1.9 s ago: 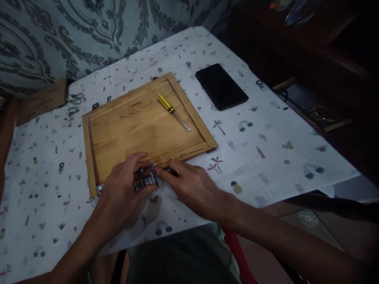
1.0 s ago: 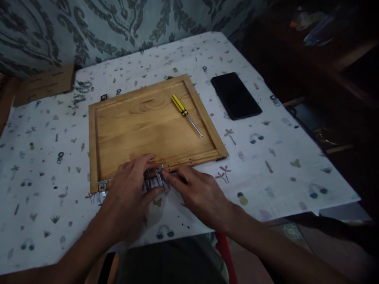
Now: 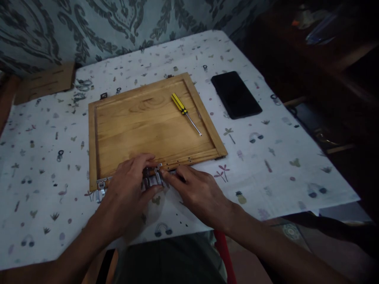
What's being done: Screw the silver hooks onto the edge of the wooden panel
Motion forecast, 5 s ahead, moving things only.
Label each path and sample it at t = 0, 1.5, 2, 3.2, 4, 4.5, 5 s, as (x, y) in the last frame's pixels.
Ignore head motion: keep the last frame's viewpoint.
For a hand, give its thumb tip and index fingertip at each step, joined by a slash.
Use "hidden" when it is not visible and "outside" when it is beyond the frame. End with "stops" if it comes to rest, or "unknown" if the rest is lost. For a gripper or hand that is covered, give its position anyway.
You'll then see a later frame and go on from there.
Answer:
silver hook rail: (141, 178) (140, 177) (129, 180) stops
left hand: (155, 182)/(155, 158) (156, 181)/(158, 158) (85, 162)/(83, 160) (60, 169)/(60, 170) (90, 184)/(90, 168) (164, 182)/(156, 169) (160, 179)/(157, 172)

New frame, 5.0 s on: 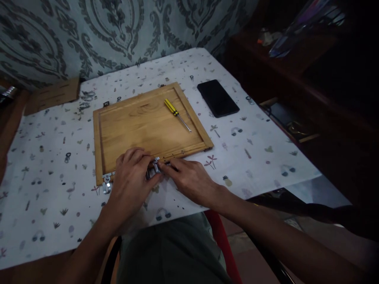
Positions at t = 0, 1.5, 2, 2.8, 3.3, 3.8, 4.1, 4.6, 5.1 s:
left hand: (159, 170)/(155, 164) (149, 183)/(142, 163) (157, 175)/(149, 155) (152, 179)/(147, 160) (151, 179)/(147, 162) (150, 177)/(148, 163) (150, 177)/(147, 164) (136, 174)/(127, 157) (106, 181)/(106, 168)

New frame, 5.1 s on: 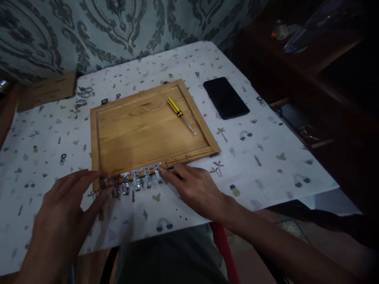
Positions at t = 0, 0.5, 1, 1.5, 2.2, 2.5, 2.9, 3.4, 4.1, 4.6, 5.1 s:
left hand: (102, 189)/(102, 174) (84, 169)/(83, 162) (69, 140)/(70, 131) (81, 124)/(75, 119) (82, 119)/(77, 114) (81, 122)/(77, 117) (78, 122)/(73, 117) (107, 127)/(103, 126) (156, 165)/(156, 170) (157, 165)/(153, 168) (162, 168)/(154, 171)
right hand: (175, 176)/(161, 170) (177, 175)/(160, 168) (183, 174)/(160, 170) (182, 173)/(161, 169) (181, 173)/(160, 169) (178, 174)/(158, 169) (173, 173)/(160, 168) stops

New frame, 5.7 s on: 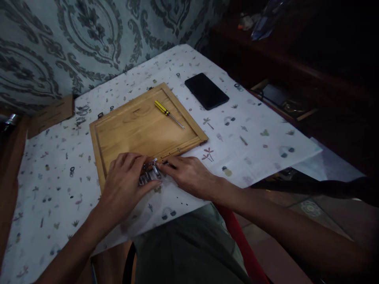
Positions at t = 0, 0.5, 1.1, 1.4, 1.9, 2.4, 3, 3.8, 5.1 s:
yellow and black screwdriver: (168, 114) (168, 114) (168, 114) (168, 114) (165, 111) (152, 146) (149, 152) (144, 156) (136, 163)
silver hook rail: (139, 175) (135, 176) (133, 176) stops
left hand: (159, 178)/(148, 161) (159, 175)/(151, 164) (160, 174)/(153, 170) (158, 175)/(154, 169) stops
right hand: (170, 170)/(158, 166) (169, 170)/(159, 166) (170, 170)/(159, 168) (173, 144)/(158, 137) (160, 111)/(159, 106) (144, 145)/(151, 144) (140, 152)/(144, 152) (132, 159)/(130, 138) (124, 166)/(124, 149)

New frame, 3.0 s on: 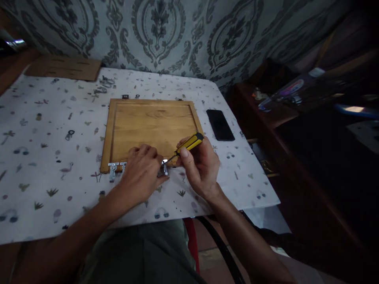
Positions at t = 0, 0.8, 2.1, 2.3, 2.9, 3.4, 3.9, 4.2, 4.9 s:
yellow and black screwdriver: (181, 151) (179, 152) (176, 156) (178, 155) (179, 158) (177, 158) (177, 157) stops
right hand: (180, 148)/(180, 149) (174, 151)/(177, 132) (178, 154)/(172, 139) (170, 158)/(176, 151) (170, 157)/(178, 152) (170, 158)/(180, 149) (174, 157)/(178, 148) (179, 156)/(174, 138) (175, 154)/(172, 142)

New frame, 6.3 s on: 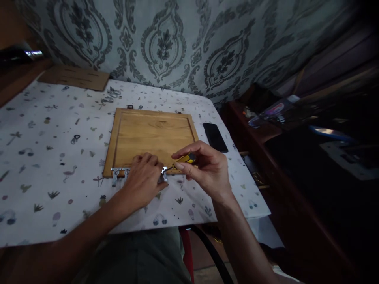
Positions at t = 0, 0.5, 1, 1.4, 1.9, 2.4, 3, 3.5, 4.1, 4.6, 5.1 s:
right hand: (172, 164)/(179, 157) (171, 164)/(176, 156) (171, 164)/(175, 158) (173, 164)/(173, 155) (175, 163)/(172, 152) (175, 162)/(173, 150) (172, 164)/(172, 158) (173, 165)/(173, 160) (173, 166)/(171, 158) (176, 158)/(180, 156) (174, 159)/(179, 156)

